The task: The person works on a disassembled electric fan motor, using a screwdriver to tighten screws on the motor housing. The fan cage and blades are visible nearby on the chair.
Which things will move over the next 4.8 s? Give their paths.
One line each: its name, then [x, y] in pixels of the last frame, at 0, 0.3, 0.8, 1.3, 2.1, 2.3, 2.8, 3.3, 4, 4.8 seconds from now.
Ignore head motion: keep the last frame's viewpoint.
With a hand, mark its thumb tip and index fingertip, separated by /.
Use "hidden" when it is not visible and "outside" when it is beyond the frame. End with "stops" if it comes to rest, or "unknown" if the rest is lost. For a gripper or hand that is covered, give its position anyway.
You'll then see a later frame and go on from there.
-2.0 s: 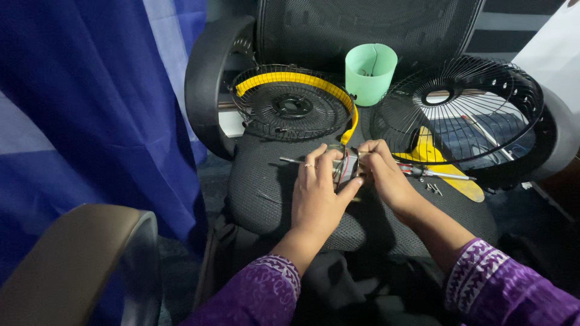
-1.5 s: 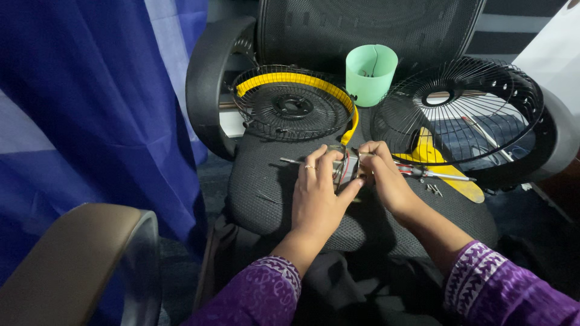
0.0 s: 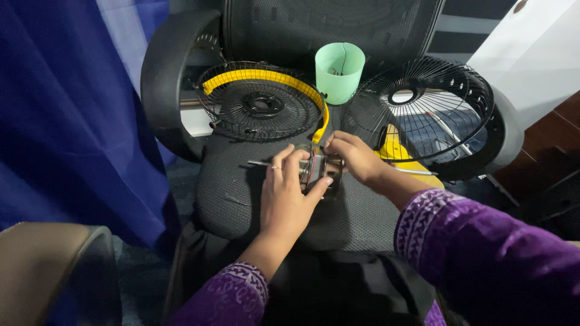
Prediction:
right hand: [333, 147]/[327, 152] [333, 147]/[329, 153] [335, 127]/[332, 144] [340, 128]/[336, 143] [342, 126]/[339, 145] [343, 130]/[338, 144] [342, 153]/[337, 147] [341, 151]/[339, 145] [333, 138]/[339, 141] [325, 124]/[335, 140]

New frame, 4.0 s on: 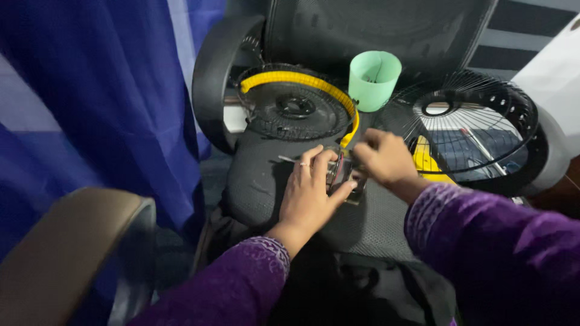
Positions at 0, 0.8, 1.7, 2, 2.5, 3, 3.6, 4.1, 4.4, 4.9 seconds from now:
right hand: [359, 145]/[365, 149] [352, 131]/[361, 148] [348, 131]/[359, 149] [355, 128]/[360, 148] [365, 153]/[353, 151] [361, 159]/[353, 154] [359, 156]/[354, 155] stops

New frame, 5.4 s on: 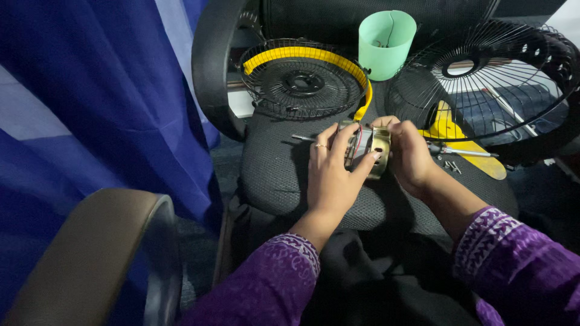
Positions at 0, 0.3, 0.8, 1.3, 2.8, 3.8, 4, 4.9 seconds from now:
left hand: [376, 156]/[355, 126] [381, 165]/[354, 118] [360, 165]/[354, 101] [371, 167]/[344, 112] [381, 146]/[355, 112] stops
right hand: [390, 128]/[373, 127] [382, 129]/[371, 123] [395, 123]/[381, 112] [390, 128]/[376, 117] [384, 131]/[372, 120] [385, 132]/[374, 120] [384, 131]/[370, 120] [382, 130]/[368, 119]

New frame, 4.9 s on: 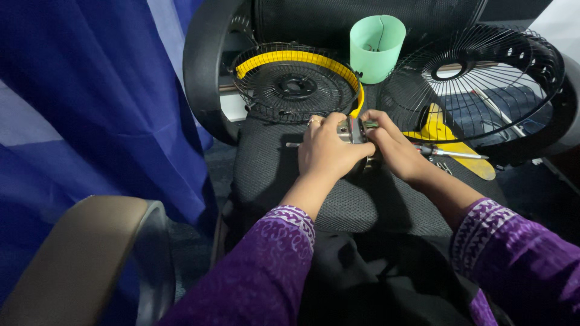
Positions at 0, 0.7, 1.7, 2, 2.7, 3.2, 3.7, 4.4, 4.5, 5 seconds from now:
left hand: [371, 149]/[345, 118] [370, 150]/[344, 119] [371, 152]/[343, 117] [372, 152]/[343, 115] [372, 152]/[344, 116] [368, 166]/[340, 130] [357, 155]/[346, 148] [360, 152]/[347, 147] [374, 166]/[347, 149] [370, 171]/[347, 147]

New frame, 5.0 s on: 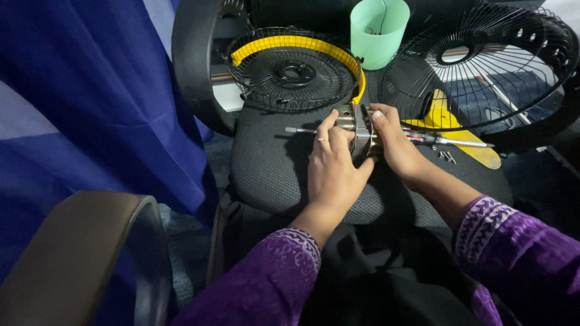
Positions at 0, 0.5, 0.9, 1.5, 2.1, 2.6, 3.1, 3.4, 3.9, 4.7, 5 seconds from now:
small metal screw: hidden hidden hidden hidden [396, 128] [377, 135] [375, 134] [375, 132] [374, 132] [371, 133] hidden
right hand: [379, 113]/[368, 107] [409, 139]/[410, 135] [420, 151]/[439, 142] [427, 147]/[454, 142] [399, 132]/[410, 131] [380, 134]/[390, 130] [378, 136]/[391, 128] [378, 133]/[393, 129] [383, 130]/[387, 131] [377, 138]/[382, 130] [382, 122]/[374, 111]

